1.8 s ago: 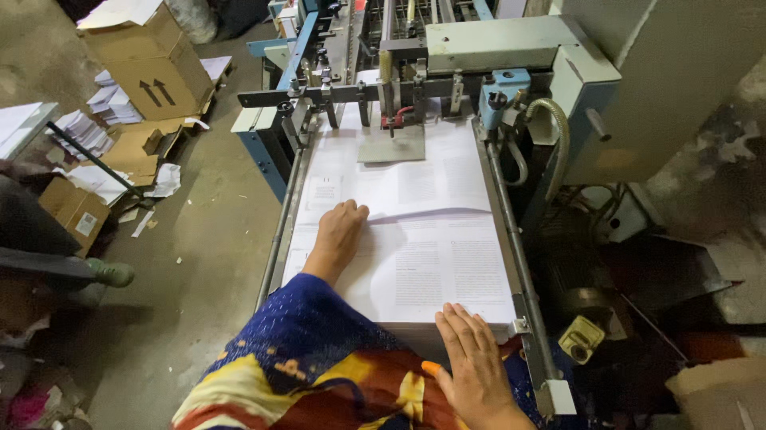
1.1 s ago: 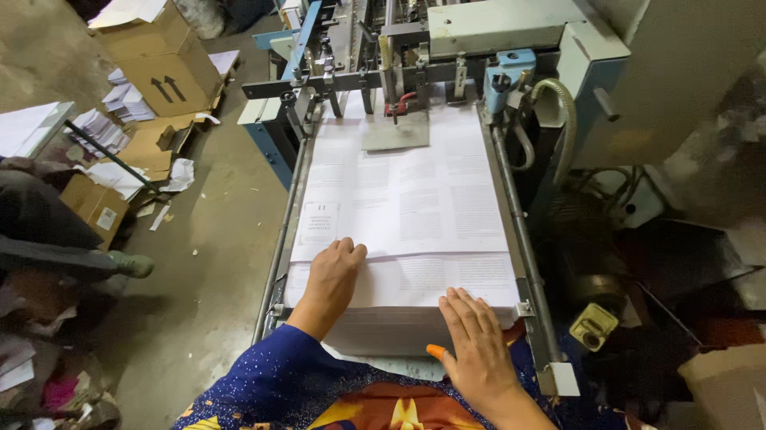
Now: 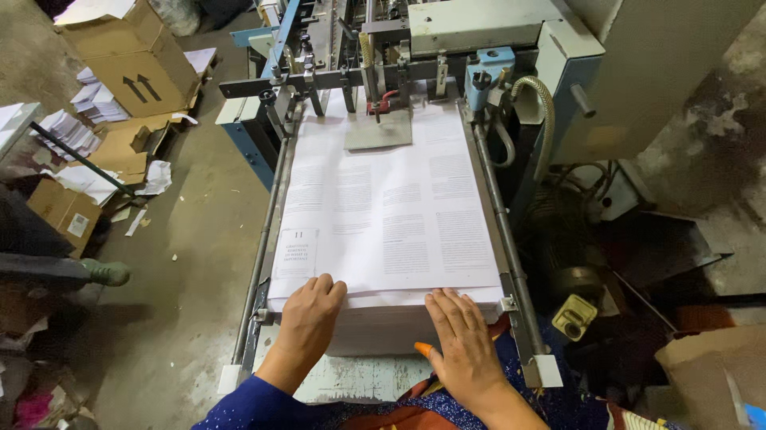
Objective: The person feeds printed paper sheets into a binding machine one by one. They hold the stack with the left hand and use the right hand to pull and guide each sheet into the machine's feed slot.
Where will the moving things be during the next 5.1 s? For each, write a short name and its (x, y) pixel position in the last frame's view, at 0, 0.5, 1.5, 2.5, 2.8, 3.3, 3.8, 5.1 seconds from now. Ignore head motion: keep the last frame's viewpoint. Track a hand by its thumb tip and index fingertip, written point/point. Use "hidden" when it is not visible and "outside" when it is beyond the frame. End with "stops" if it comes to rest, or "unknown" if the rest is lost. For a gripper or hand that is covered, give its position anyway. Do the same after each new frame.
left hand: (317, 301)/(333, 303) (318, 310)/(333, 312) (314, 315)/(329, 313) (423, 298)/(428, 279) (420, 299)/(428, 283) (421, 299)/(429, 284) (419, 301)/(429, 283) (427, 294)/(429, 286)
right hand: (425, 347)/(426, 298) (418, 346)/(426, 300) (431, 344)/(429, 303) (435, 341)/(432, 301) (438, 341)/(431, 302) (437, 341)/(432, 302) (437, 338)/(431, 302) (452, 338)/(434, 303)

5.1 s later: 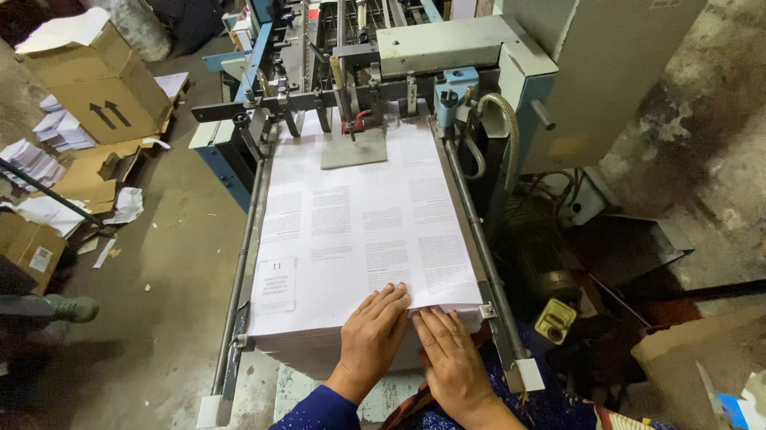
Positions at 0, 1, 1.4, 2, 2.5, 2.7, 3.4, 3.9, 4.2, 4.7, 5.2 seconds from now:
left hand: (406, 309)/(409, 300) (405, 309)/(409, 300) (405, 308)/(407, 300) (405, 309)/(408, 300) (405, 308)/(407, 301) (405, 309)/(407, 301) (407, 310)/(409, 301) (409, 311)/(410, 295) (408, 311)/(411, 296) (401, 314)/(410, 296) (411, 327)/(419, 297)
right hand: (434, 350)/(415, 317) (435, 357)/(415, 317) (425, 346)/(415, 317) (432, 348)/(415, 317) (432, 350)/(415, 318) (433, 352)/(415, 318) (425, 350)/(415, 318) (427, 351)/(414, 317) (428, 351)/(413, 314) (468, 302)/(453, 273) (472, 292)/(456, 270)

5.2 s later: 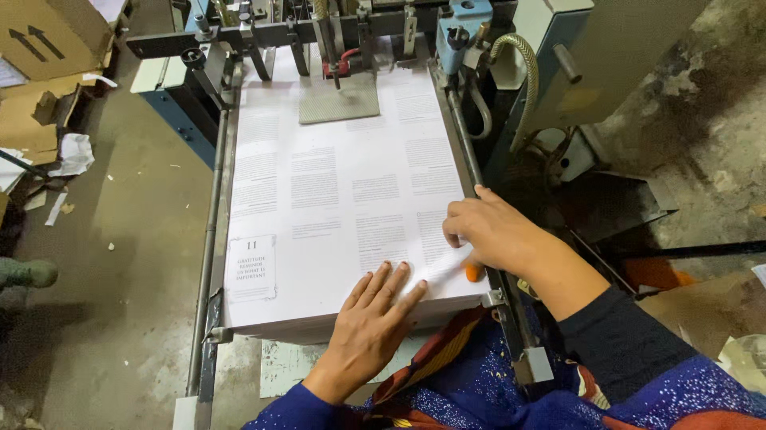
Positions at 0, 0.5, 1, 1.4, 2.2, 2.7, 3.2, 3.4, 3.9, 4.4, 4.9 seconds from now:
left hand: (412, 316)/(423, 285) (407, 320)/(424, 301) (411, 321)/(423, 296) (405, 321)/(422, 297) (402, 328)/(428, 304) stops
right hand: (476, 271)/(460, 248) (474, 274)/(462, 253) (485, 280)/(459, 249) (469, 268)/(464, 253) (469, 264)/(464, 254) (482, 283)/(460, 248) (478, 279)/(461, 251) (481, 285)/(460, 249) (477, 279)/(459, 249) (473, 272)/(464, 256) (482, 286)/(460, 251)

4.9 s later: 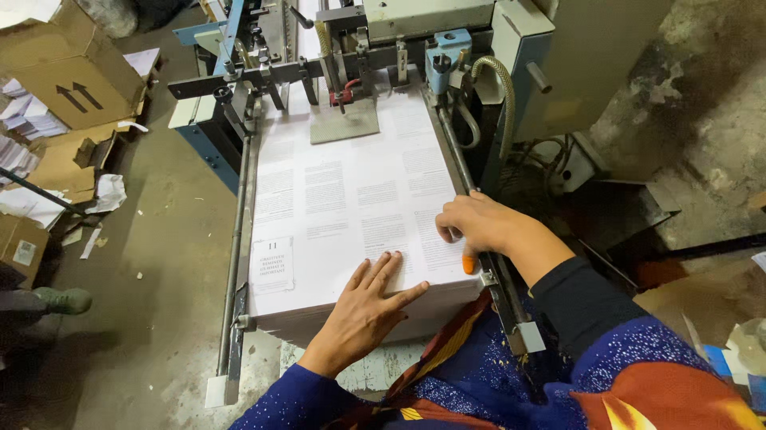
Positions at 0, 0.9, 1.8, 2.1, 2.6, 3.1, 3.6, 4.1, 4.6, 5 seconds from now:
right hand: (475, 273)/(453, 242) (469, 250)/(456, 242) (467, 262)/(455, 244) (475, 274)/(456, 242) (472, 267)/(456, 242) (467, 262)/(458, 244) (474, 270)/(458, 243) (474, 273)/(458, 243) (462, 258)/(459, 245) (476, 269)/(456, 242)

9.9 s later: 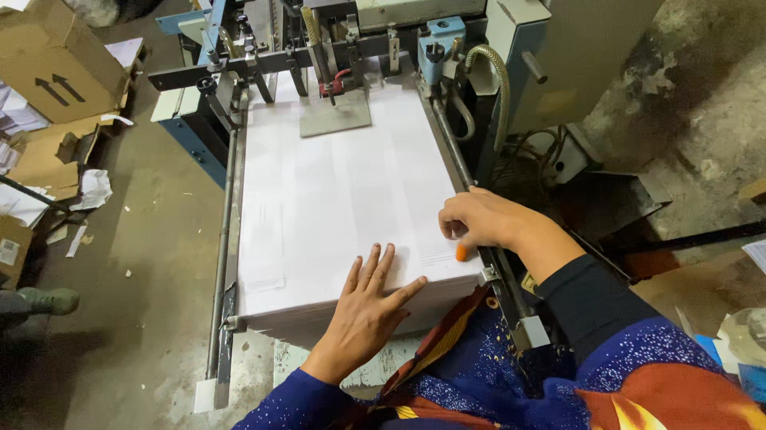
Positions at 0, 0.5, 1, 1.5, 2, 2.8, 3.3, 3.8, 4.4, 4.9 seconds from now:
white printed paper sheets: (343, 190) (344, 191) (344, 190) (351, 188) (358, 190) (359, 192) (351, 190) (346, 188) stops
left hand: (405, 309)/(424, 277) (405, 309)/(427, 277) (423, 297)/(426, 280) (469, 290)/(431, 224) (425, 230)/(403, 245) (419, 252)/(424, 255) (435, 296)/(424, 258) (426, 313)/(419, 254) (413, 302)/(425, 270) (408, 301)/(427, 273)
right hand: (464, 260)/(455, 240) (462, 245)/(454, 240) (464, 270)/(466, 213) (502, 292)/(515, 253) (504, 290)/(515, 256) (503, 293)/(514, 260) (493, 257)/(499, 214) (473, 265)/(448, 231) (473, 261)/(442, 235) (461, 251)/(450, 236)

